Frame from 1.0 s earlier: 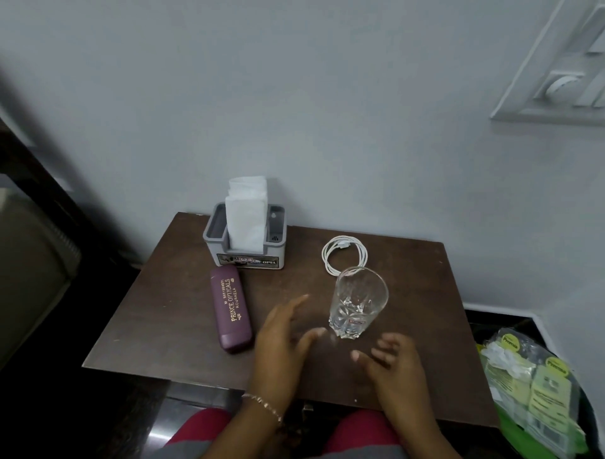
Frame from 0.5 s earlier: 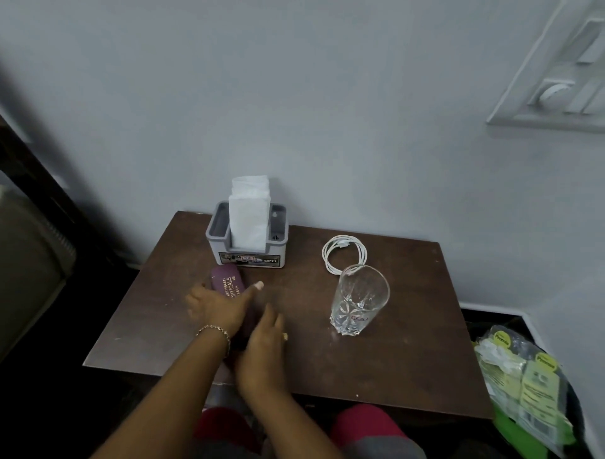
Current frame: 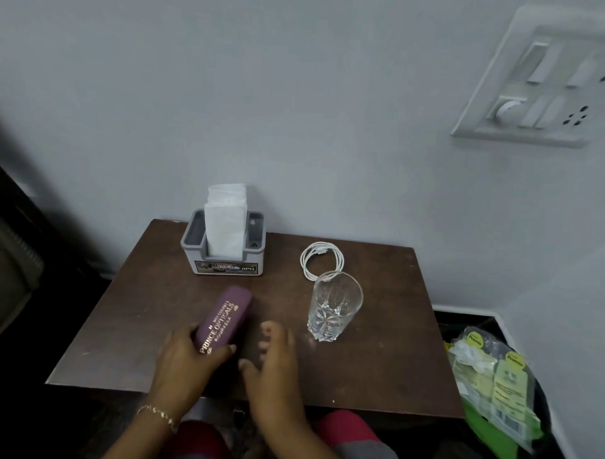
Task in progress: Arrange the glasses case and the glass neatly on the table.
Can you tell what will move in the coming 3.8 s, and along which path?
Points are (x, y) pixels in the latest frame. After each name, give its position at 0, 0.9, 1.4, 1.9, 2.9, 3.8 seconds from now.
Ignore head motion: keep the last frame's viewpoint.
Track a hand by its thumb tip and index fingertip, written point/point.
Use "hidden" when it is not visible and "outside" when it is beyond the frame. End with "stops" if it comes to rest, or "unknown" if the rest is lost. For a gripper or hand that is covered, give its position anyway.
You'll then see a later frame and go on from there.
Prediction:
purple glasses case: (222, 322) (385, 368) (368, 366) (368, 366) (363, 362) (318, 315)
clear drinking glass: (333, 307) (333, 307) (327, 298) (218, 285) (209, 294) (209, 294)
left hand: (233, 353)/(207, 331) (364, 385)/(370, 333) (342, 330)/(318, 284) (227, 315)/(214, 272) (322, 358)/(317, 345) (281, 313)/(276, 298)
right hand: (240, 363)/(254, 324) (391, 396)/(401, 356) (322, 327)/(326, 286) (210, 315)/(225, 271) (399, 366)/(406, 351) (347, 317)/(357, 304)

